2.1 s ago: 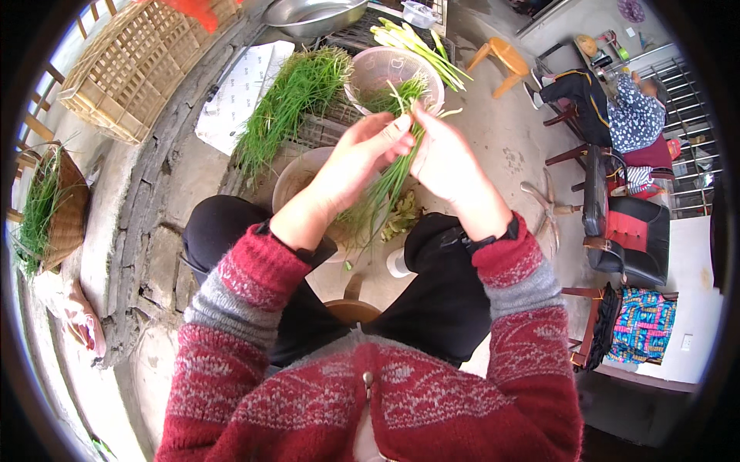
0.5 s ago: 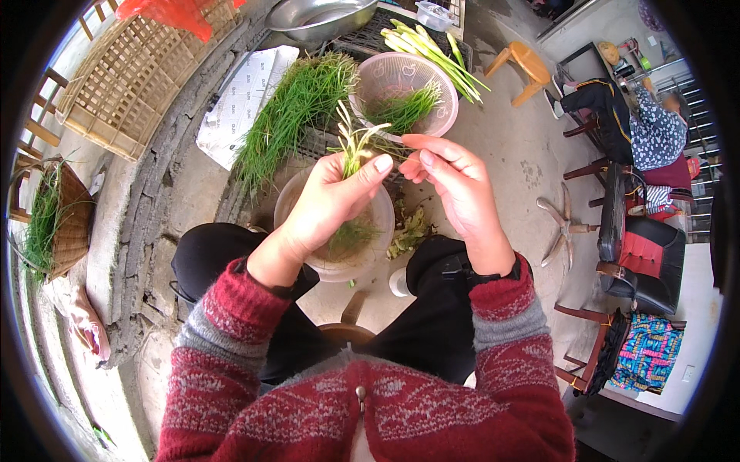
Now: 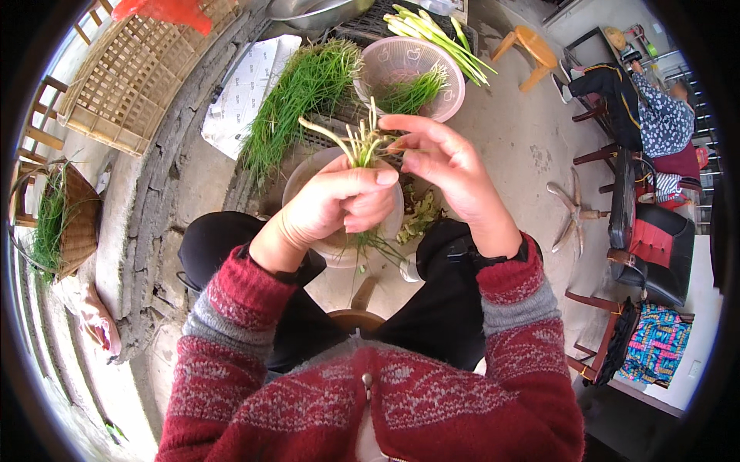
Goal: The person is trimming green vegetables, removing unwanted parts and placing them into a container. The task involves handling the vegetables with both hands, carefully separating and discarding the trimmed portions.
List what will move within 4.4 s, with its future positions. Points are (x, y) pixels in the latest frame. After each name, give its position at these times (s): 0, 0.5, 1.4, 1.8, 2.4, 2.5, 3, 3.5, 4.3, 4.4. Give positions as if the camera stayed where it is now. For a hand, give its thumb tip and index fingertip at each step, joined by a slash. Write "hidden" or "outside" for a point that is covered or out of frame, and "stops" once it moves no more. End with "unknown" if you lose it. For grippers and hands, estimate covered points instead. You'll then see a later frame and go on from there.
bunch of thin green onions: (361, 165) (364, 160) (339, 144) (352, 155) (356, 159) stops
small thin green onion: hidden (413, 140) (465, 131) (405, 178) (406, 180) (406, 180) (408, 170) (408, 168) (402, 175) (401, 174)
left hand: (388, 166)/(350, 198) (401, 160)/(387, 186) (374, 134)/(379, 135) (397, 149)/(407, 151) (398, 159)/(405, 162) (399, 161)/(408, 161) (398, 162)/(407, 166) (400, 159)/(408, 159) (398, 157)/(402, 163) (398, 155)/(403, 162)
right hand: (407, 152)/(392, 122) (426, 138)/(419, 133) (478, 132)/(479, 119) (423, 184)/(410, 169) (421, 183)/(408, 169) (425, 182)/(411, 167) (406, 179)/(390, 162) (422, 154)/(418, 135) (409, 156)/(397, 144) (409, 152)/(398, 142)

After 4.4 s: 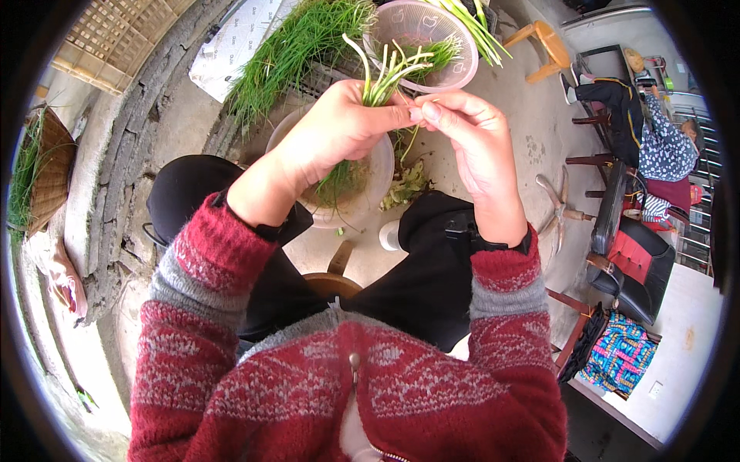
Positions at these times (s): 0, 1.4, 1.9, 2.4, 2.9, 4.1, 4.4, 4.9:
bunch of thin green onions: (371, 106) (353, 99) (378, 112) (401, 125) (406, 129) (390, 120) (394, 121) (407, 128)
small thin green onion: (415, 132) (479, 88) (476, 91) (468, 96) (475, 95) (466, 88) (467, 89) (466, 98)
left hand: (417, 110)/(419, 120) (395, 98)/(394, 97) (426, 114)/(437, 99) (442, 136)/(450, 127) (447, 141)/(448, 140) (430, 127)/(433, 120) (436, 125)/(443, 106) (450, 135)/(453, 132)
right hand: (429, 110)/(417, 97) (513, 80)/(499, 70) (517, 80)/(502, 73) (505, 82)/(492, 74) (512, 84)/(498, 78) (501, 78)/(487, 73) (502, 79)/(491, 71) (502, 80)/(489, 78)

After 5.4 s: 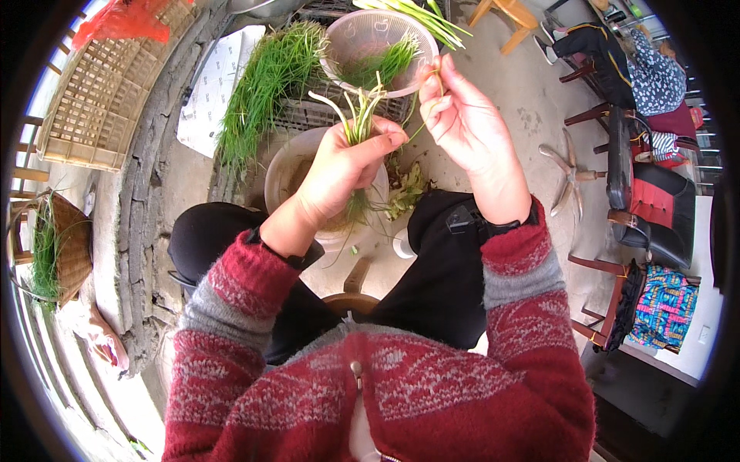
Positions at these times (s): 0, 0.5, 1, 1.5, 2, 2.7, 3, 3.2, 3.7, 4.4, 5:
bunch of thin green onions: (356, 143) (351, 142) (304, 157) (313, 129) (363, 131) (301, 143) (278, 147) (268, 150) (259, 140) (321, 127) (319, 126)
small thin green onion: (416, 104) (411, 98) (398, 55) (385, 43) hidden hidden hidden hidden hidden hidden hidden
long green onion with white stem: hidden hidden hidden hidden hidden (427, 108) (460, 113) (469, 115) (474, 105) (368, 119) (364, 121)
left hand: (396, 136)/(400, 136) (382, 130)/(391, 131) (313, 115)/(324, 118) (325, 116)/(339, 103) (384, 136)/(387, 114) (292, 103)/(303, 108) (267, 97)/(274, 102) (253, 95)/(259, 102) (256, 90)/(259, 97) (365, 117)/(367, 110) (364, 120)/(361, 114)
right hand: (453, 63)/(440, 61) (450, 64)/(436, 62) (417, 20)/(412, 21) (394, 13)/(391, 10) (364, 111)/(363, 104) (448, 69)/(429, 65) (497, 57)/(478, 53) (514, 56)/(505, 55) (512, 62)/(499, 59) (380, 102)/(374, 101) (378, 116)/(375, 108)

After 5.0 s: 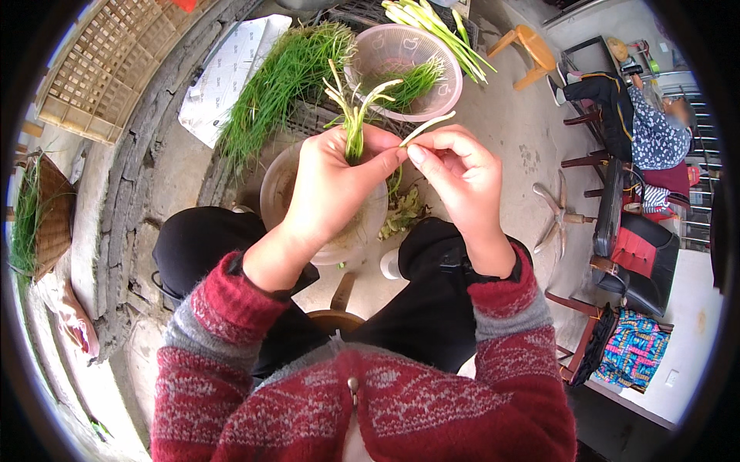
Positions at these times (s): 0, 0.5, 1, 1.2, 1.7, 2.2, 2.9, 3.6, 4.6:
bunch of thin green onions: (353, 150) (361, 151) (350, 151) (339, 155) (345, 166) (350, 167) (356, 164) (366, 167) (372, 182)
long green onion with white stem: (400, 155) (399, 152) (392, 155) (382, 153) (386, 163) (383, 168) (390, 167) (398, 177) (400, 200)
left hand: (401, 154)/(399, 146) (395, 158)/(391, 151) (394, 155)/(391, 150) (383, 153)/(384, 148) (385, 155)/(391, 151) (382, 154)/(390, 158) (387, 160)/(393, 164) (409, 171)/(406, 174) (413, 192)/(414, 196)
right hand: (415, 152)/(414, 144) (416, 148)/(417, 145) (457, 129)/(462, 127) (489, 119)/(491, 119) (405, 154)/(398, 143) (407, 145)/(404, 145) (475, 125)/(470, 123) (420, 151)/(416, 146) (437, 172)/(435, 165)

